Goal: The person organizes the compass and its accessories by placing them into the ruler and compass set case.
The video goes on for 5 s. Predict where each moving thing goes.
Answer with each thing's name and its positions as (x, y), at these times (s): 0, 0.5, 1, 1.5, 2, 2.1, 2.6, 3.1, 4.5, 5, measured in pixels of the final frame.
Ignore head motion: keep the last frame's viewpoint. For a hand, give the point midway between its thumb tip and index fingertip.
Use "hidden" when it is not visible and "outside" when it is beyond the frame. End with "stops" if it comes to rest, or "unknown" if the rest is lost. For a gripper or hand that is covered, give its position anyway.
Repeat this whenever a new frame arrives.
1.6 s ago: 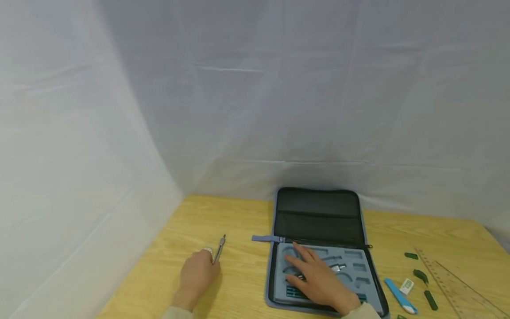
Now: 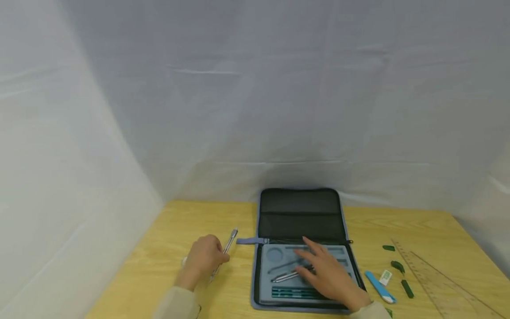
silver metal compass: (226, 251) (274, 251) (304, 256) (312, 262) (312, 262) (310, 262) (297, 263) (295, 266) (284, 267) (284, 267)
left hand: (219, 257) (256, 253) (281, 257) (286, 261) (286, 257) (285, 257) (273, 257) (274, 267) (254, 250) (228, 252)
right hand: (287, 256) (307, 254) (319, 258) (324, 259) (324, 261) unknown

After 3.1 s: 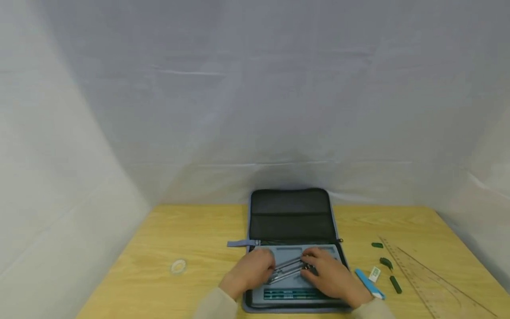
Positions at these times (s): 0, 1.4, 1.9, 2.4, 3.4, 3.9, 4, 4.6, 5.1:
small clear tape roll: (178, 266) (178, 266) (178, 266) hidden hidden hidden hidden (202, 251) (226, 245)
left hand: (265, 268) (245, 251) (218, 254) (189, 255) (181, 259) (177, 260) (178, 261) (199, 247) (223, 242)
right hand: (291, 262) (285, 256) (268, 260) (252, 263) (247, 264) (251, 262) (252, 262) (263, 258) (279, 255)

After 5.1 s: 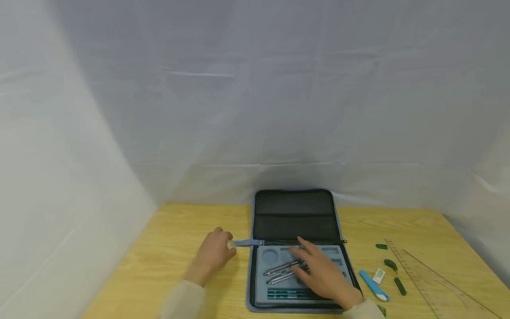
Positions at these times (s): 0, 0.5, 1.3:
small clear tape roll: (230, 245) (251, 243) (271, 253)
left hand: (227, 242) (247, 242) (267, 250)
right hand: (283, 255) (301, 255) (315, 256)

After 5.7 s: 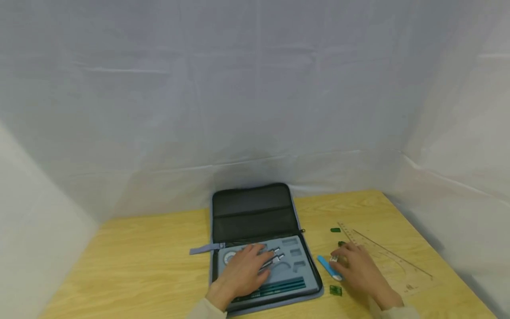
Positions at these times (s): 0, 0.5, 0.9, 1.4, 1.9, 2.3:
blue and white utility knife: (330, 268) (329, 268) (329, 266) (330, 268) (330, 267) (332, 257)
left hand: (266, 259) (263, 260) (259, 261) (257, 262) (256, 262) (249, 261)
right hand: (321, 257) (323, 269) (320, 267) (320, 266) (323, 268) (324, 259)

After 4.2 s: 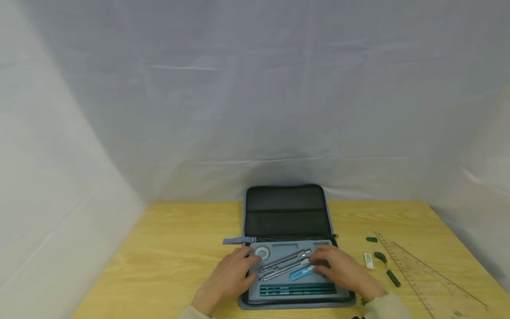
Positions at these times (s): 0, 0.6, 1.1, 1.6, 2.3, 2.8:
left hand: (253, 262) (287, 279) (288, 280) (293, 272) (304, 269) (306, 271)
right hand: (301, 263) (305, 268) (306, 270) (316, 262) (348, 260) (357, 260)

